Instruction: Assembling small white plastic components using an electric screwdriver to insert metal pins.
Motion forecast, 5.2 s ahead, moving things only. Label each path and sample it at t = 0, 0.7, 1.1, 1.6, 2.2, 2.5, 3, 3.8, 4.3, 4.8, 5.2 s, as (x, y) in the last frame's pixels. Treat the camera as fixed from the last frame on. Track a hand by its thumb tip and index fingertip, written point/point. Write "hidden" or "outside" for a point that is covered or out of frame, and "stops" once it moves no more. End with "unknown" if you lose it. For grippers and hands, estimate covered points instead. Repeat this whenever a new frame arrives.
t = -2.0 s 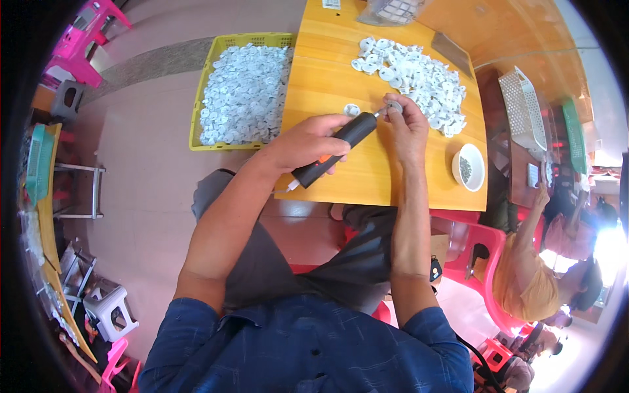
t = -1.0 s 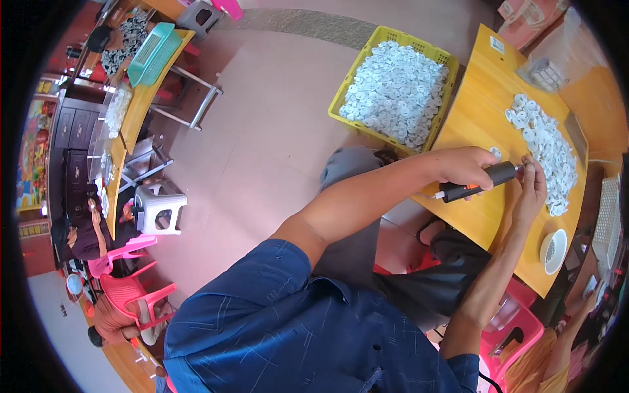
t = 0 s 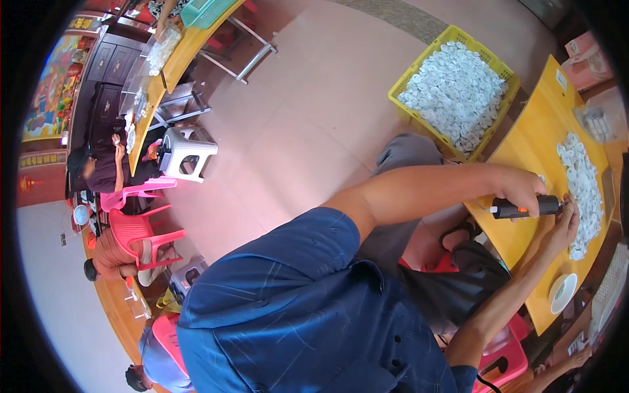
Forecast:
black electric screwdriver: (526, 206) (523, 204) (524, 195) (522, 175) (520, 198) (521, 198) (518, 197) (520, 199) (521, 199) (514, 196) (416, 251)
left hand: (533, 218)/(535, 213) (534, 215)/(538, 210) (539, 205)/(541, 192) (537, 184)/(539, 172) (534, 208)/(537, 194) (533, 210)/(536, 197) (532, 204)/(534, 192) (538, 202)/(536, 198) (538, 202)/(536, 200) (531, 201)/(531, 195) (410, 264)/(432, 264)
right hand: (571, 205)/(569, 196) (568, 202)/(565, 192) (568, 206)/(570, 193) (564, 197)/(564, 190) (563, 197)/(564, 187) (563, 197)/(565, 187) (560, 195)/(561, 187) (560, 197)/(561, 188) (561, 197)/(562, 188) (566, 198)/(564, 191) (552, 191)/(556, 180)

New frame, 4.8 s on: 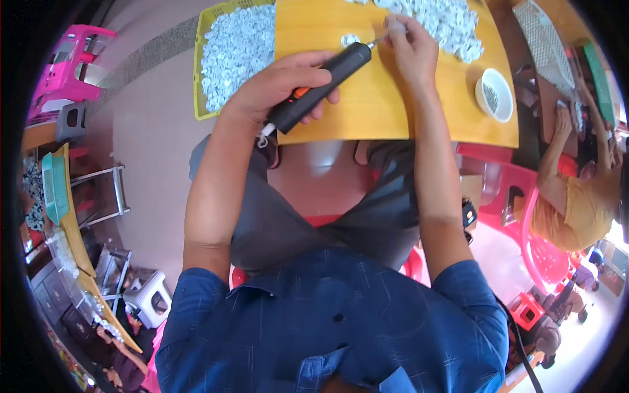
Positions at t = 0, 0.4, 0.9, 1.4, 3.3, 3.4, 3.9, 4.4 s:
black electric screwdriver: (319, 87) (300, 218) (313, 178) (324, 179) (328, 180) (323, 177) (320, 183) (277, 208)
small round white plastic component: (396, 28) hidden hidden hidden hidden hidden (365, 46) hidden
left hand: (331, 74)/(342, 64) (305, 233)/(331, 209) (319, 181)/(315, 167) (329, 183)/(322, 172) (336, 182)/(328, 171) (331, 177)/(322, 166) (327, 189)/(324, 170) (285, 231)/(300, 179)
right hand: (393, 25)/(388, 22) (370, 36)/(364, 24) (370, 39)/(367, 25) (420, 24)/(418, 21) (415, 26)/(412, 25) (410, 21)/(408, 20) (413, 23)/(405, 21) (366, 30)/(348, 41)

